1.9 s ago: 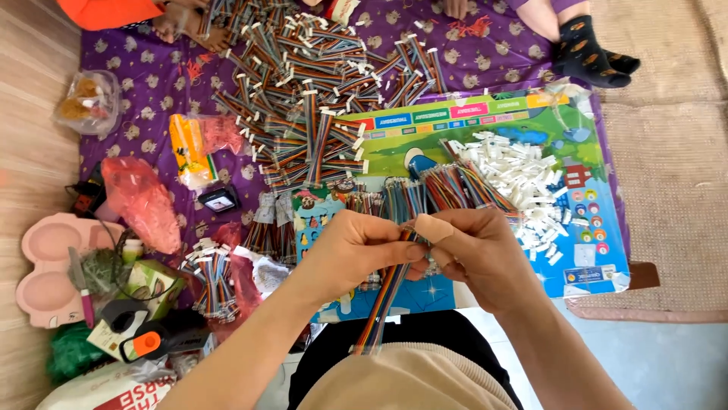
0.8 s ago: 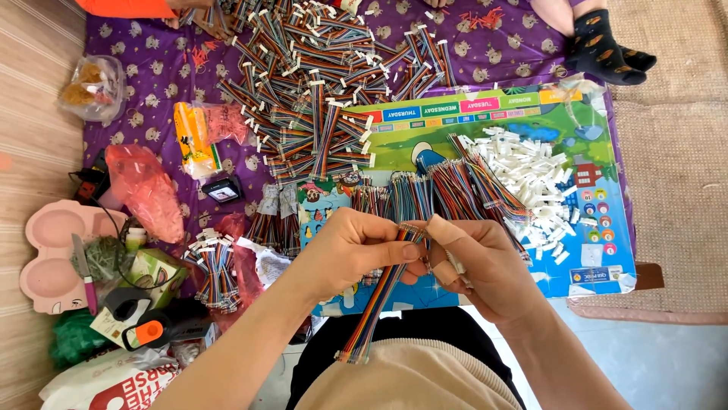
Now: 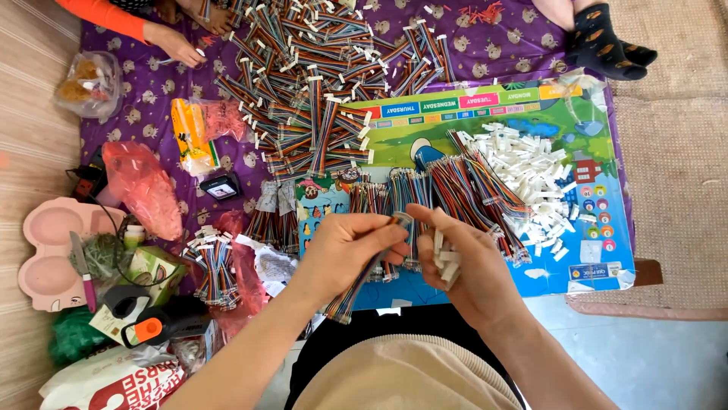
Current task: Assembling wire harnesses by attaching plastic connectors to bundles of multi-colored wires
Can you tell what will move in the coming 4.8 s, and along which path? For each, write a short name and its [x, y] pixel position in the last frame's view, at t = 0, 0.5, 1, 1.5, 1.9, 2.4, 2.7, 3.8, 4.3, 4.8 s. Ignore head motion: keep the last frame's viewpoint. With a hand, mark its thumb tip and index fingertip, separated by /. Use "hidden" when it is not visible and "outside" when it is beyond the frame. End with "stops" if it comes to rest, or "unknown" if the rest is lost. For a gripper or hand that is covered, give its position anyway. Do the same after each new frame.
multi-colored wire bundle: [366, 269] [356, 292] [341, 288] stops
white plastic connector: hidden [412, 257] [418, 269] [419, 273] [419, 272] [412, 273] [412, 270] [416, 282] stops
handful of white plastic connectors: [446, 260] [452, 291] [469, 295] [469, 299] [471, 299] [465, 303] [466, 302] [468, 312] stops
left hand: [401, 235]/[410, 236] [410, 279]/[413, 283] [402, 290]/[403, 293] [400, 293]/[405, 295] [399, 289]/[402, 294] [394, 289]/[395, 294] [394, 287]/[396, 291] [399, 292]/[391, 304] stops
right hand: [436, 217]/[409, 209] [422, 265]/[405, 239] [429, 274]/[414, 263] [432, 277]/[415, 264] [433, 275]/[416, 263] [427, 278]/[411, 264] [426, 277]/[410, 264] [423, 285]/[415, 275] stops

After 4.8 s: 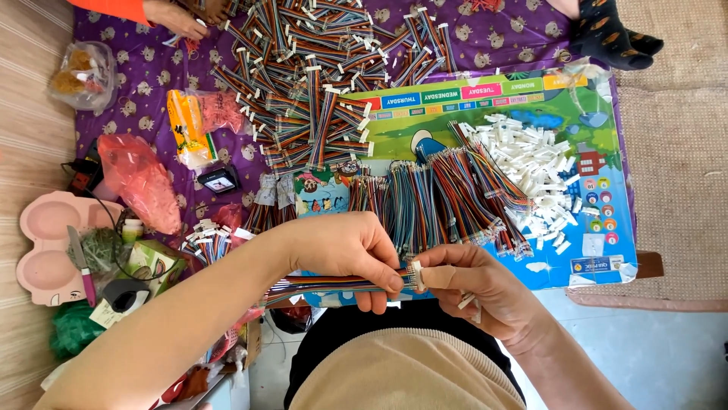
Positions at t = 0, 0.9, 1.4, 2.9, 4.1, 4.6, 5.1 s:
multi-colored wire bundle: [338, 284] [335, 286] [335, 284] [345, 289] [358, 313] [358, 276] [354, 270]
white plastic connector: [417, 277] [412, 286] [411, 280] [412, 268] [427, 271] [426, 264] [421, 262]
handful of white plastic connectors: [470, 304] [467, 308] [463, 310] [453, 282] [474, 297] [467, 283] [458, 277]
left hand: [402, 289]/[390, 302] [396, 295]/[386, 308] [397, 292]/[390, 303] [403, 280]/[401, 292] [414, 261]/[399, 277] [396, 264]/[370, 277] [406, 265]/[388, 287]
right hand: [427, 278]/[416, 267] [422, 289]/[410, 279] [419, 283]/[411, 274] [413, 271]/[411, 266] [428, 275]/[422, 268] [424, 266]/[423, 262] [417, 264]/[417, 262]

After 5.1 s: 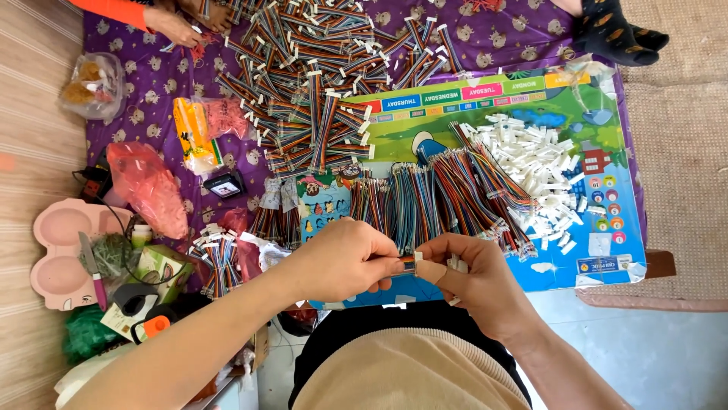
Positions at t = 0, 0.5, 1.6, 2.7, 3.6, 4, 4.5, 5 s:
multi-colored wire bundle: [347, 271] [349, 264] [320, 129] [315, 123] stops
multi-colored wire bundle: hidden hidden hidden [419, 187] [383, 210] [395, 269] [386, 278] [382, 284]
white plastic connector: [419, 262] [422, 258] hidden [341, 97] stops
handful of white plastic connectors: [457, 277] [460, 278] hidden [462, 286] [447, 310] [462, 252] [462, 264] [460, 275]
left hand: [404, 265]/[386, 287] [404, 263]/[392, 286] [360, 151]/[366, 132] [436, 237]/[439, 239] [369, 154]/[384, 148] [429, 233]/[430, 239] [422, 239]/[427, 240] [417, 246]/[422, 246]
right hand: [416, 264]/[416, 263] [424, 265]/[424, 261] [451, 239]/[453, 243] [430, 252]/[417, 251] [409, 275]/[418, 292] [428, 207]/[418, 215] [426, 208]/[415, 222] [433, 221]/[420, 233]

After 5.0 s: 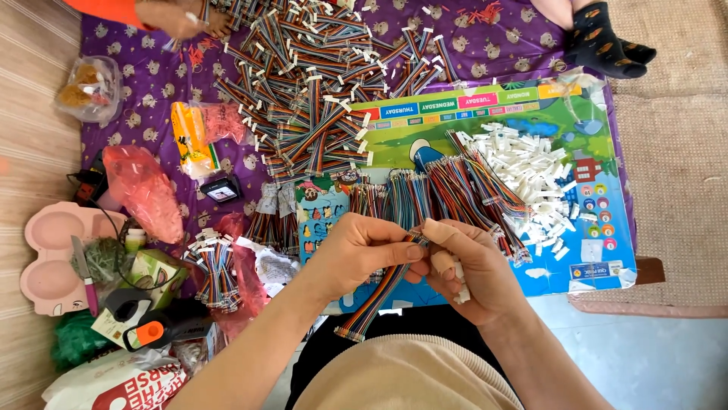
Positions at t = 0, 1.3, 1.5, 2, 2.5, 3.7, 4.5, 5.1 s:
multi-colored wire bundle: [382, 289] [362, 287] [359, 288] [349, 309] [343, 287] [338, 292] [338, 290] [342, 278]
white plastic connector: hidden hidden [417, 249] [400, 280] [415, 276] [411, 279] [409, 271] [409, 273]
handful of white plastic connectors: [458, 280] [434, 254] [435, 272] [442, 279] [461, 281] [457, 279] [449, 270] [445, 270]
left hand: [416, 252]/[421, 252] [402, 259]/[410, 264] [398, 264]/[405, 270] [404, 302]/[405, 312] [402, 288]/[399, 295] [401, 293]/[385, 303] [400, 283]/[404, 298] [392, 276]/[398, 293]
right hand: [432, 227]/[419, 239] [425, 243]/[409, 225] [420, 257]/[403, 240] [407, 284]/[395, 279] [426, 279]/[412, 267] [420, 281]/[410, 270] [414, 277]/[410, 268] [410, 275]/[408, 270]

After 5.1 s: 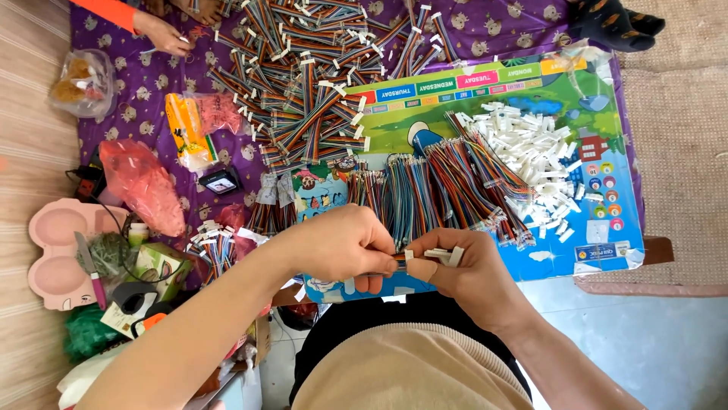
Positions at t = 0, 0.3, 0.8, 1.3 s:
multi-colored wire bundle: [339, 266] [340, 256] [342, 253] [339, 250]
white plastic connector: [408, 260] [413, 242] [408, 241] [412, 251]
left hand: [390, 263]/[396, 280] [398, 250]/[399, 274] [397, 250]/[389, 273] [389, 241]/[380, 262]

